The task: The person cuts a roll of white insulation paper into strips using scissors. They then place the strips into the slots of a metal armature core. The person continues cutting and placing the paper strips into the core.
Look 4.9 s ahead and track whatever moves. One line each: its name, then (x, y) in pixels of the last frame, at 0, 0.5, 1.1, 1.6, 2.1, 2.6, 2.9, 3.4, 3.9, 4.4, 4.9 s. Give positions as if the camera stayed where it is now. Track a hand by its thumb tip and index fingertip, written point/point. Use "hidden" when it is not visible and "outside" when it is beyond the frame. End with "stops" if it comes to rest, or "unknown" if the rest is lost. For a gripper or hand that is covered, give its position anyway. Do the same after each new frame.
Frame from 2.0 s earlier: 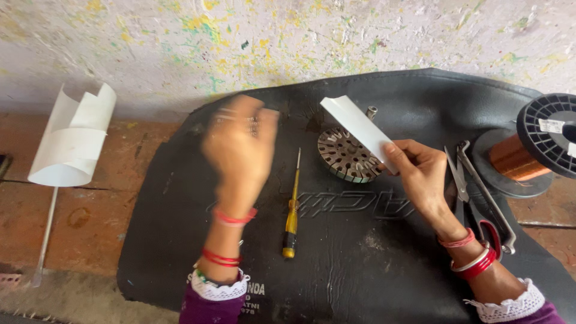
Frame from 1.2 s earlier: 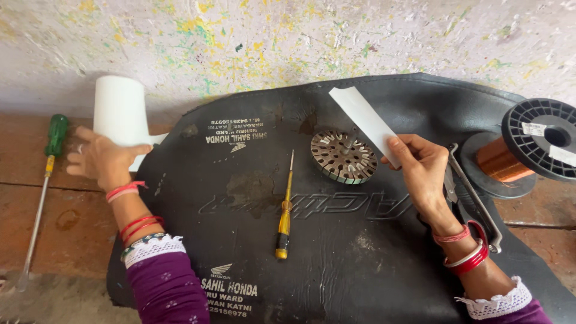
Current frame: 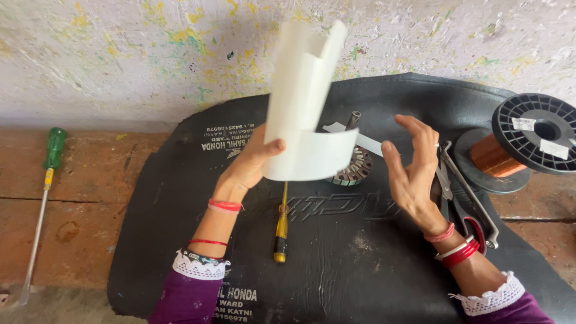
curled white insulation paper sheet: (304, 103) (332, 111) (336, 100) (318, 100) (336, 97) (334, 112) (330, 111) (330, 113) (322, 112) (308, 89) (307, 89)
left hand: (286, 145)/(297, 121) (293, 140)/(312, 122) (294, 132)/(301, 119) (248, 130)/(256, 113) (277, 163)/(270, 96) (278, 135)/(277, 128) (274, 133)/(272, 126) (278, 134)/(277, 127) (273, 128)/(272, 117) (254, 122)/(250, 117) (257, 124)/(249, 132)
right hand: (385, 146)/(397, 120) (365, 158)/(374, 157) (375, 150)/(376, 151) (429, 119)/(436, 116) (430, 121)/(436, 118) (436, 124)/(440, 124) (446, 124)/(450, 124) (450, 125)/(452, 122) (438, 124)/(439, 116) (437, 194)/(460, 191) (435, 228)/(464, 214)

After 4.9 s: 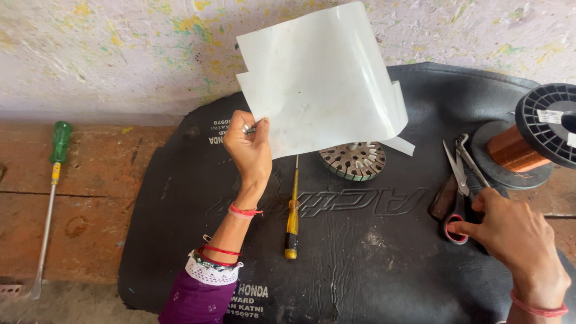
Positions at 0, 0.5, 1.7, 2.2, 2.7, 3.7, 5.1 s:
curled white insulation paper sheet: (320, 81) (322, 83) (330, 87) (313, 87) (328, 89) (278, 86) (279, 94)
scissors with black and red handles: (464, 191) (522, 164) (321, 173) (293, 170) (309, 162) (300, 171) (282, 174)
left hand: (267, 118)/(260, 127) (272, 121)/(263, 129) (285, 123)/(276, 134) (267, 129)/(264, 135) (290, 134)/(290, 144) (275, 117)/(279, 108) (274, 118)/(275, 108)
right hand: (451, 226)/(482, 211) (507, 174)/(507, 180) (356, 218)/(343, 214) (339, 219)/(311, 204) (367, 211)/(323, 204) (351, 201)/(315, 192) (333, 208)/(311, 190)

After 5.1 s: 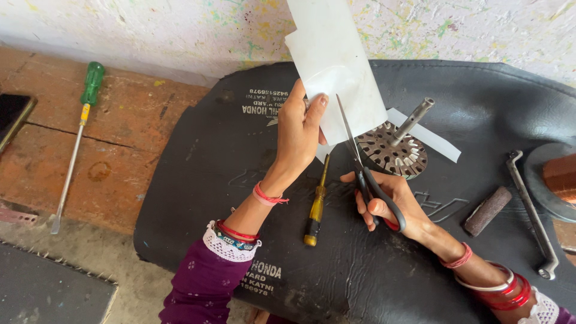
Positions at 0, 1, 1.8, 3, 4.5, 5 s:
curled white insulation paper sheet: (336, 67) (335, 67) (334, 69) (335, 68) (350, 71) (352, 71)
left hand: (324, 95)/(327, 84) (324, 95)/(327, 81) (323, 95)/(326, 82) (324, 95)/(330, 87) (338, 105)/(346, 104) (339, 108)/(347, 98)
right hand: (373, 207)/(346, 181) (376, 208)/(345, 180) (367, 206)/(349, 188) (350, 210)/(363, 185) (362, 193)/(357, 194) (365, 200)/(358, 199)

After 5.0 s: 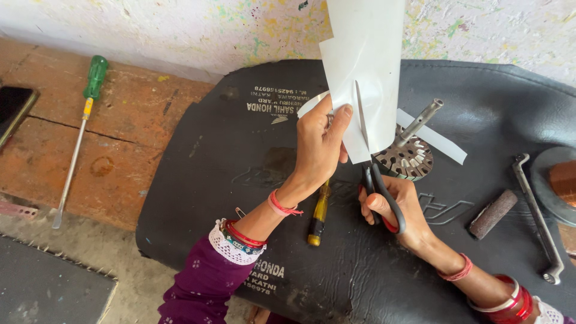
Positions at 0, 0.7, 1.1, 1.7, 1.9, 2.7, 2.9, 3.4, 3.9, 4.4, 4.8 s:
curled white insulation paper sheet: (364, 70) (366, 72) (362, 75) (383, 72) (382, 73) (393, 75) (393, 76) (395, 76) (390, 76) stops
scissors with black and red handles: (372, 162) (374, 166) (369, 166) (378, 171) (379, 171) (377, 164) (375, 159) (370, 132) (368, 132) (370, 131) (372, 147)
white paper strip with notched end: hidden hidden hidden (356, 130) (355, 130) (361, 145) (358, 143) (363, 146) (362, 146) (365, 148) (362, 150)
left hand: (350, 107)/(358, 98) (352, 109)/(361, 105) (342, 97)/(349, 99) (358, 111)/(365, 114) (356, 110)/(365, 115) (356, 107)/(365, 107) stops
right hand: (373, 201)/(364, 200) (362, 201)/(369, 206) (358, 200)/(368, 206) (367, 200)/(371, 202) (364, 200)/(370, 204) (370, 208)/(367, 202) (364, 206)/(366, 200) (364, 200)/(356, 184) (374, 197)/(363, 187) (371, 200)/(366, 196) (370, 199)/(370, 201)

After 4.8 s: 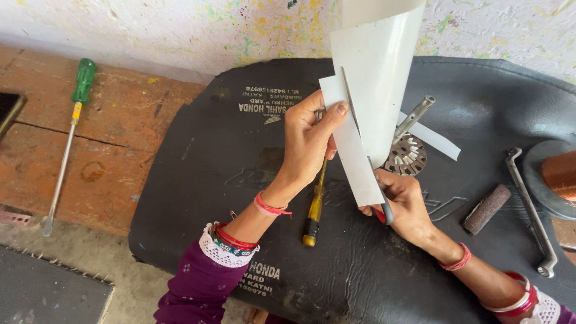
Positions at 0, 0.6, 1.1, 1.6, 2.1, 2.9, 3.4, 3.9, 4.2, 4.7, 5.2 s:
curled white insulation paper sheet: (376, 74) (368, 78) (373, 78) (395, 78) (395, 79) (405, 71) (410, 73) (314, 77) (314, 77) (314, 77) (316, 83)
scissors with black and red handles: (363, 144) (362, 154) (365, 152) (368, 153) (366, 151) (373, 143) (374, 142) (376, 137) (382, 143) (390, 141) (393, 143)
white paper strip with notched end: (352, 148) (350, 157) (352, 159) (356, 169) (355, 167) (359, 176) (358, 176) (349, 176) (309, 136) (238, 168) hidden
left hand: (345, 105)/(353, 103) (336, 102)/(344, 107) (343, 104)/(349, 112) (352, 113)/(359, 121) (350, 112)/(359, 116) (358, 121)/(363, 130) (359, 123)/(362, 135) (356, 127)/(361, 135) (292, 87)/(297, 90) (243, 98)/(233, 91) (262, 76)/(245, 57)
right hand: (363, 196)/(363, 197) (362, 199)/(359, 196) (366, 197)/(364, 196) (364, 197)/(361, 193) (361, 195)/(360, 193) (367, 190)/(362, 185) (373, 190)/(367, 188) (373, 182)/(371, 182) (375, 187)/(372, 183) (379, 183)/(377, 179) (382, 183)/(380, 180)

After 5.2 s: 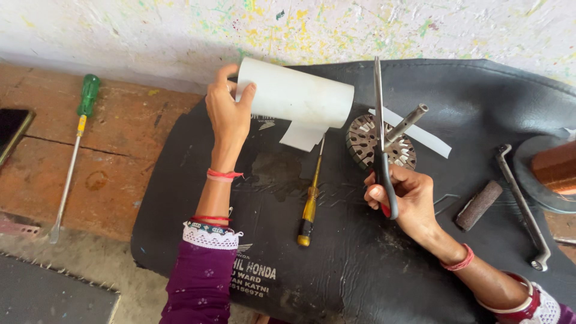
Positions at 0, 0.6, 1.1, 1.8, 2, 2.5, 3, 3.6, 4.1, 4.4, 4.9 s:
curled white insulation paper sheet: (295, 95) (297, 108) (275, 85) (322, 95) (323, 96) (313, 122) (315, 117) (273, 79) (299, 79) (307, 83) (310, 82)
scissors with black and red handles: (380, 148) (379, 148) (381, 148) (384, 148) (384, 148) (387, 149) (409, 135) (380, 156) (360, 169) (363, 167) (367, 166)
left hand: (252, 87)/(236, 70) (253, 84)/(263, 96) (213, 76)/(226, 82) (332, 131)/(330, 124) (330, 133)/(330, 129) (329, 157)/(330, 156) (338, 155)/(347, 166) (298, 124)/(322, 132) (313, 129)/(336, 143) (324, 132)/(342, 146) (327, 132)/(343, 146)
right hand: (371, 187)/(369, 184) (370, 187)/(368, 184) (371, 188)/(370, 184) (371, 187)/(371, 183) (372, 188)/(372, 183) (373, 186)/(373, 182) (391, 171)/(387, 171) (392, 196)/(364, 190) (373, 214)/(351, 203) stops

